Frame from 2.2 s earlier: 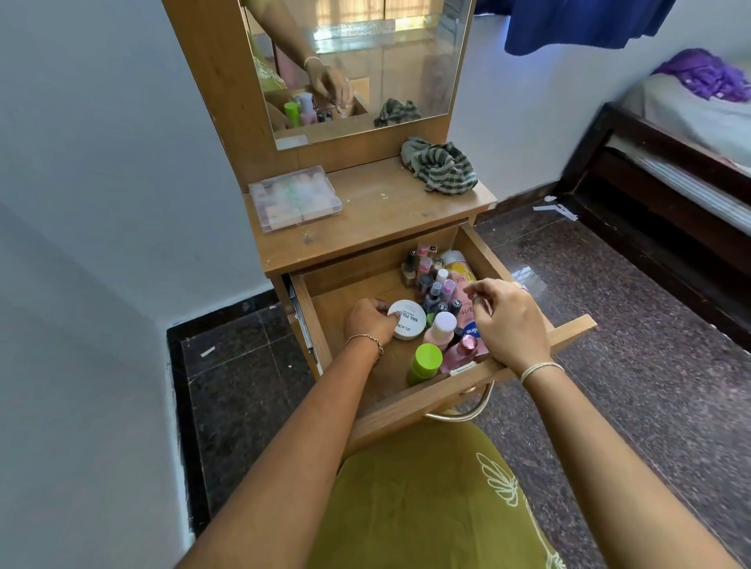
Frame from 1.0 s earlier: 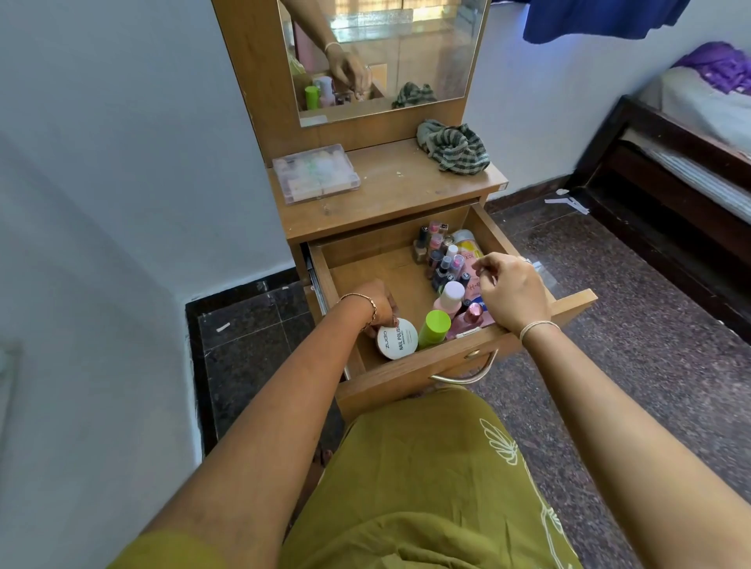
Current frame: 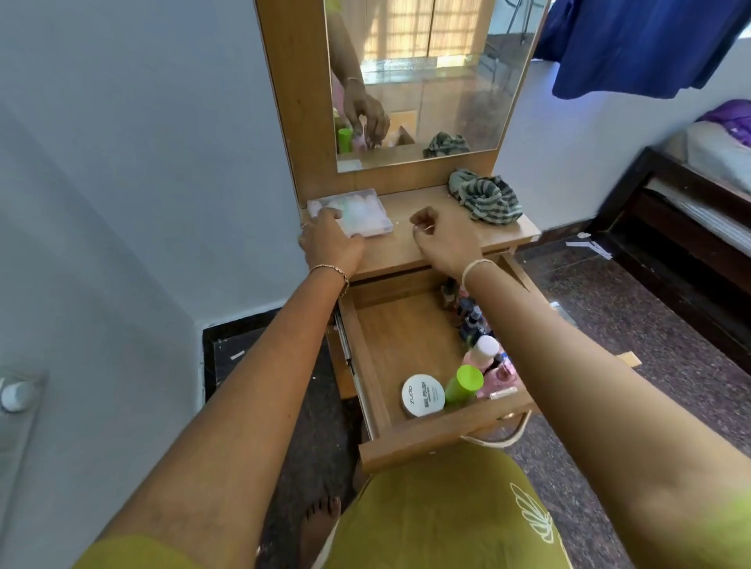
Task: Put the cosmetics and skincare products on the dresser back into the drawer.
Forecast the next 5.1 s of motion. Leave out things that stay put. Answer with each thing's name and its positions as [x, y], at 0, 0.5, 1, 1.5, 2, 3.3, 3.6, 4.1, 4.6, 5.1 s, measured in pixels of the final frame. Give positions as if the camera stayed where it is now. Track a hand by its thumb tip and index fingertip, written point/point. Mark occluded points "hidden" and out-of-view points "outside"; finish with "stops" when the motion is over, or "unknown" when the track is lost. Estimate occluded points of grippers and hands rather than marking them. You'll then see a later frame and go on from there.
clear plastic box: [352, 215] [357, 213] [433, 295] [405, 312] [391, 312] [394, 326] [400, 330] stops
pale pink bottle with white cap: [482, 352] [482, 352] [482, 352] [482, 352] [482, 352] [482, 352] [484, 352] [448, 309] [446, 295] [447, 296]
left hand: [354, 236]/[337, 214] [347, 233]/[329, 218] [411, 339]/[407, 309] [392, 354]/[400, 323] [383, 341]/[393, 326] [448, 344]/[437, 321] [489, 360]/[493, 326] [460, 304]/[444, 288] [462, 291]/[442, 277] [457, 296]/[437, 277]
right hand: [419, 226]/[411, 220] [392, 211]/[398, 212] [472, 286]/[473, 283] [433, 315]/[438, 304] [420, 323]/[429, 311] [482, 306]/[464, 292] [528, 321]/[512, 312] [511, 314]/[496, 310] [514, 313]/[500, 310] [516, 313]/[502, 309]

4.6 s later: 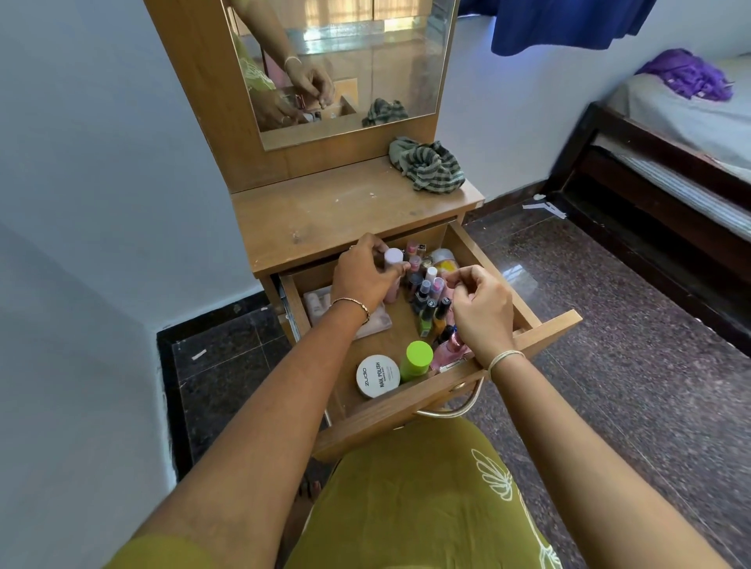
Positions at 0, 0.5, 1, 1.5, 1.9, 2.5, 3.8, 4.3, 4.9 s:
round white jar: [378, 375] [378, 375] [378, 375] [378, 375] [378, 375] [366, 374] hidden [333, 350] [333, 350]
lime green bottle: [415, 360] [415, 360] [417, 363] [407, 320] [411, 314] [407, 334] stops
pink glass perfume bottle: [447, 352] [447, 352] [447, 352] [447, 352] [447, 352] [447, 352] [413, 355] [424, 366] [402, 353]
left hand: [408, 266]/[387, 254] [403, 272]/[382, 254] [414, 375]/[425, 336] [410, 321]/[402, 292] [412, 317]/[395, 288] [359, 374]/[377, 344] [401, 334]/[407, 317] [411, 360]/[420, 321] [414, 352]/[408, 338]
right hand: [461, 283]/[447, 281] [463, 283]/[449, 281] [464, 284]/[449, 282] [466, 283]/[451, 280] [466, 283]/[452, 280] [471, 282]/[456, 281] [491, 283]/[472, 281] [447, 286]/[443, 297] [451, 284]/[446, 294]

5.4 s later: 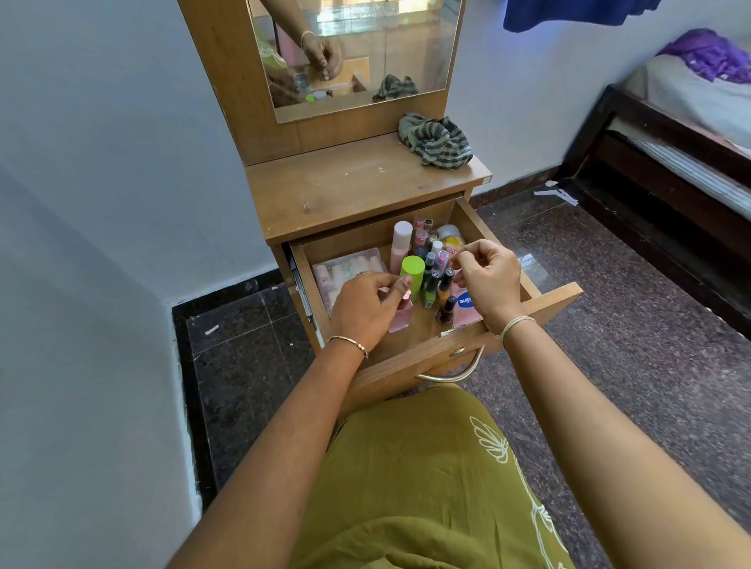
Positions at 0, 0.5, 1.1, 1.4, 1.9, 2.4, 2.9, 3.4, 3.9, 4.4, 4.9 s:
pale pink bottle with white cap: [400, 245] [400, 245] [400, 245] [400, 245] [400, 245] [400, 245] [400, 245] [397, 220] [399, 229] [402, 249] [399, 267]
lime green bottle: [411, 276] [411, 276] [411, 276] [411, 276] [411, 276] [411, 276] [390, 249] [394, 238] [396, 244] [409, 272] [417, 291]
pink glass perfume bottle: [400, 313] [399, 315] [384, 274] stops
wooden drawer with metal handle: [413, 300] [413, 300] [414, 306] [415, 306] [404, 286] [397, 274] [399, 274] stops
left hand: [412, 274]/[406, 284] [407, 279]/[403, 289] [421, 359]/[415, 349] [421, 361]/[422, 348] [404, 330]/[405, 319] [398, 315]/[398, 307] [395, 291]/[387, 287] [366, 257]/[387, 214] [387, 241]/[400, 224] [389, 251]/[406, 234] [389, 263]/[402, 253]
right hand: [459, 250]/[451, 260] [460, 251]/[453, 262] [473, 297]/[476, 294] [473, 321]/[479, 320] [454, 294]/[461, 301] [443, 264]/[448, 266] [402, 252]/[401, 229] [397, 253]/[399, 231] [406, 259]/[401, 235] [418, 282]/[409, 255] [424, 301]/[418, 274]

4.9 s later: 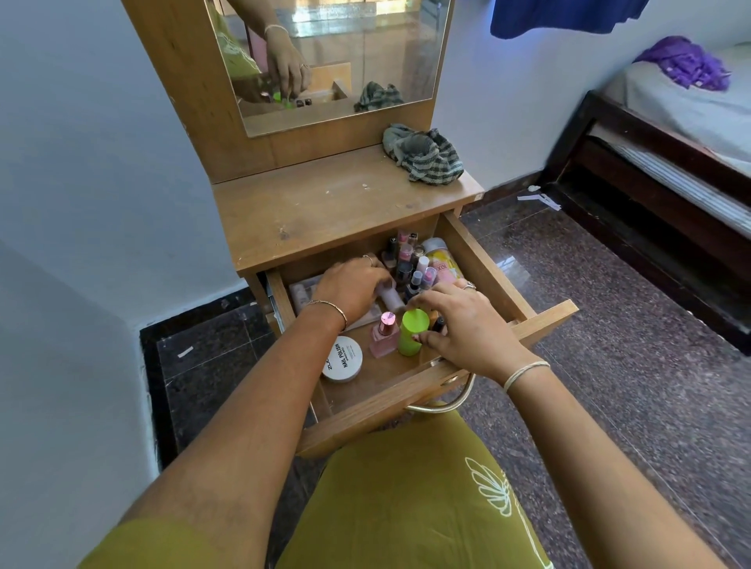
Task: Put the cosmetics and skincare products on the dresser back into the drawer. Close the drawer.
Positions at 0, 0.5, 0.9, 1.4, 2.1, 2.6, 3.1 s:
lime green bottle: [412, 331] [414, 333] [415, 339] [415, 347] [415, 347] hidden hidden
pink glass perfume bottle: [385, 336] [385, 336] [386, 350] [384, 355] [384, 355] hidden hidden
wooden drawer with metal handle: [401, 325] [401, 325] [401, 325] [402, 350] [373, 272] [349, 244] [346, 256]
left hand: [377, 289]/[390, 276] [382, 275]/[388, 270] [398, 340]/[395, 321] [410, 419]/[378, 383] [360, 312]/[342, 247] [306, 272]/[315, 210] [296, 280]/[311, 221]
right hand: [417, 334]/[410, 303] [420, 337]/[413, 298] [420, 336]/[412, 307] [441, 389]/[453, 369] [408, 297]/[410, 286] [387, 236]/[373, 209] [382, 222]/[374, 215]

